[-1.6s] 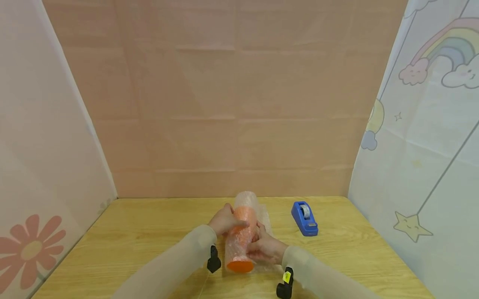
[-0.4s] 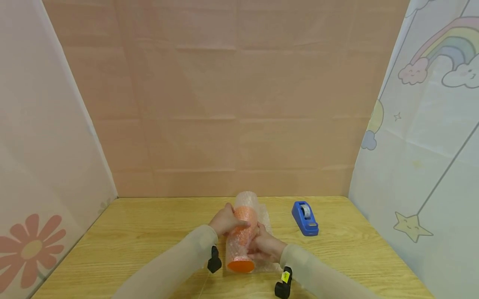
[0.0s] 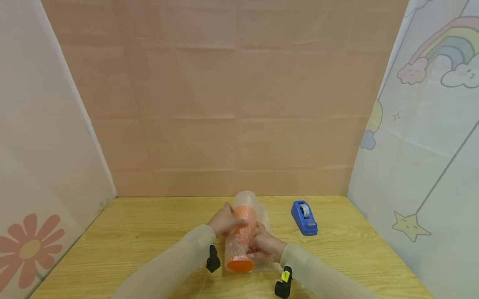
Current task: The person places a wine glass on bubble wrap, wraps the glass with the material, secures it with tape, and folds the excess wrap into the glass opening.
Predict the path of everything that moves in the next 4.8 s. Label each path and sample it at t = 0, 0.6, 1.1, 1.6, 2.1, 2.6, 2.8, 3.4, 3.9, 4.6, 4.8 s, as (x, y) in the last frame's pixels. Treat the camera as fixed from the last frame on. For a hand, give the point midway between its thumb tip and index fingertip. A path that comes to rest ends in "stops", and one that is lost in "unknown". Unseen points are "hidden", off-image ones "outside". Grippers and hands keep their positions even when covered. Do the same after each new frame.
right hand: (254, 238) (254, 238) (255, 238) (254, 239) (254, 241) (258, 237) (257, 237) (257, 227) (255, 229) (258, 235) (258, 235)

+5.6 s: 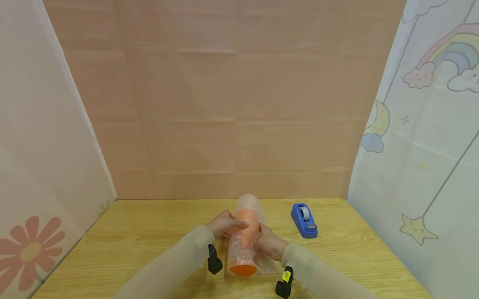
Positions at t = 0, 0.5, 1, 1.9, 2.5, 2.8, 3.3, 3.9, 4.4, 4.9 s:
right hand: (260, 240) (258, 242) (260, 244) (258, 238) (252, 241) (254, 242) (251, 242) (252, 244) (258, 240) (259, 241)

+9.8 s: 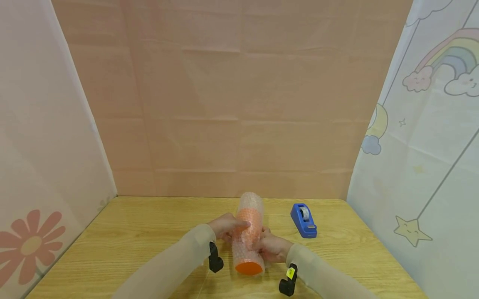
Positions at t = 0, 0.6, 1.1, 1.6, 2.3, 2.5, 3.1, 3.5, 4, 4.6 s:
left hand: (249, 230) (249, 227) (248, 227) (248, 228) (245, 230) (245, 231) (244, 223) stops
right hand: (255, 242) (257, 242) (258, 241) (257, 241) (259, 239) (260, 239) (260, 238) (258, 238) (259, 232) (261, 235)

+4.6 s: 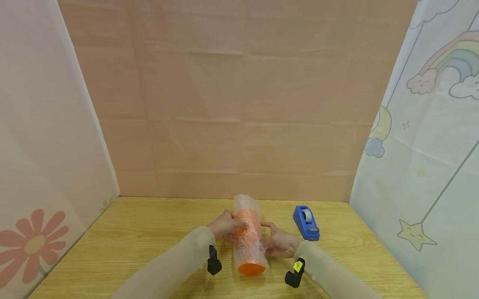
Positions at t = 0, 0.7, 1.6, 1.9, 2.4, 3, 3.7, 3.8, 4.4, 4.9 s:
left hand: (244, 225) (247, 226) (243, 225) (245, 223) (251, 225) stops

